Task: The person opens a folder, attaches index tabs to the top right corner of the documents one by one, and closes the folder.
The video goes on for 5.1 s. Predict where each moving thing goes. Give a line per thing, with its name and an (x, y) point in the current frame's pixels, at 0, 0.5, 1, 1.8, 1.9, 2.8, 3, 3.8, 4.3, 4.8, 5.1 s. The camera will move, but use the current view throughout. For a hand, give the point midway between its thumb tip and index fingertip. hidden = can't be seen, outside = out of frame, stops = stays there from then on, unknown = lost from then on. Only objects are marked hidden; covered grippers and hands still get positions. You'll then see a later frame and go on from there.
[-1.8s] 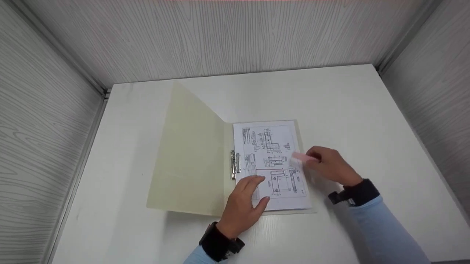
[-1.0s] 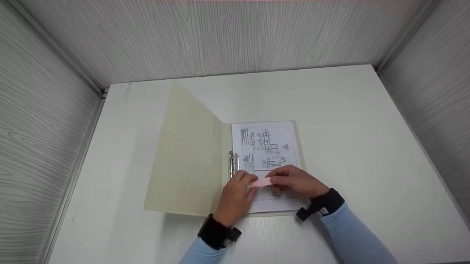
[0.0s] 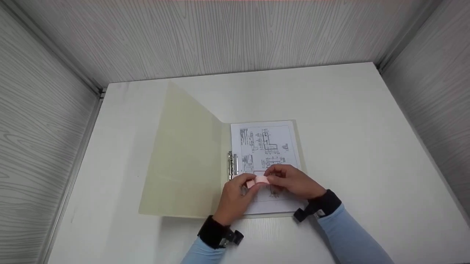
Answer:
pad of pink index tabs: (259, 181) (260, 182) (260, 182) (265, 183) (265, 183) (294, 163) (314, 155) (314, 171) stops
single pink index tab: hidden hidden (258, 180) (257, 181) (257, 181) (251, 176) (251, 177) (251, 175) (251, 176) (270, 178) (269, 176)
right hand: (263, 174) (260, 177) (256, 178) (261, 180) (261, 180) (293, 158) (315, 149) (311, 167) (309, 163) (263, 171) (262, 171)

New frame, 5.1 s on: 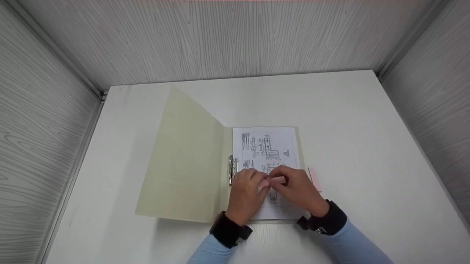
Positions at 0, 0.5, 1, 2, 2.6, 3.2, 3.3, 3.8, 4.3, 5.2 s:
single pink index tab: (272, 181) (271, 181) (294, 150) (286, 145) stops
left hand: (266, 178) (266, 180) (273, 184) (277, 194) (277, 194) unknown
right hand: (265, 176) (266, 178) (287, 147) (280, 142) stops

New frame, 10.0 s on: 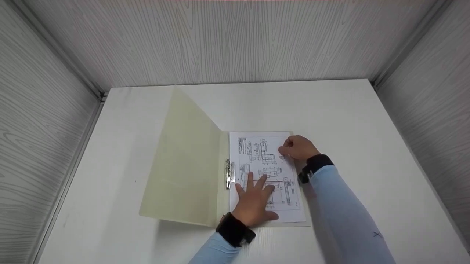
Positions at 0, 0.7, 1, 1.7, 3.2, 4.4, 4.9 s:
right hand: (280, 146) (280, 147) (279, 148) (280, 146) (290, 160) (288, 175) (293, 171)

